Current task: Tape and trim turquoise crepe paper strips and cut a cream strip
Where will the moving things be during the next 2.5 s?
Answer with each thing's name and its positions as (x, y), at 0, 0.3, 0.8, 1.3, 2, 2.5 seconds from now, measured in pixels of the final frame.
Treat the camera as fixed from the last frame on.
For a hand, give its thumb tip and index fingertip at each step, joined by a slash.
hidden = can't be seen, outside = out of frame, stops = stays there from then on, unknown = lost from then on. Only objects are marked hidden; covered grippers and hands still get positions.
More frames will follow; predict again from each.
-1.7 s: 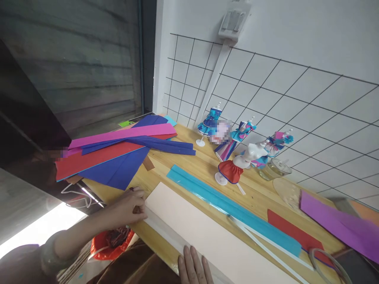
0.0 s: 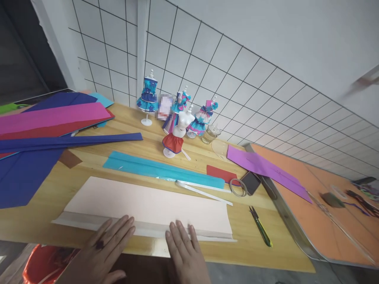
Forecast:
cream crepe paper sheet: (148, 209) (145, 209) (139, 208) (140, 207) (139, 207) (142, 209)
right hand: (177, 249)/(165, 233) (189, 252)/(184, 235) (210, 258)/(211, 235) (241, 252)/(237, 235) (230, 240)/(230, 230) (229, 248)/(228, 235)

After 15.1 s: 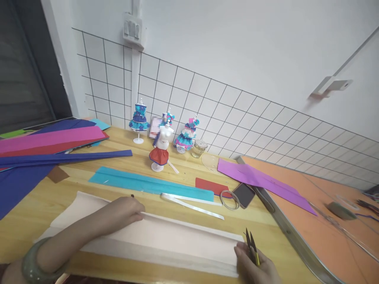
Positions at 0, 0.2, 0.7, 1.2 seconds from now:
yellow and black thread snips: (253, 249) (248, 248) (247, 248) (245, 246)

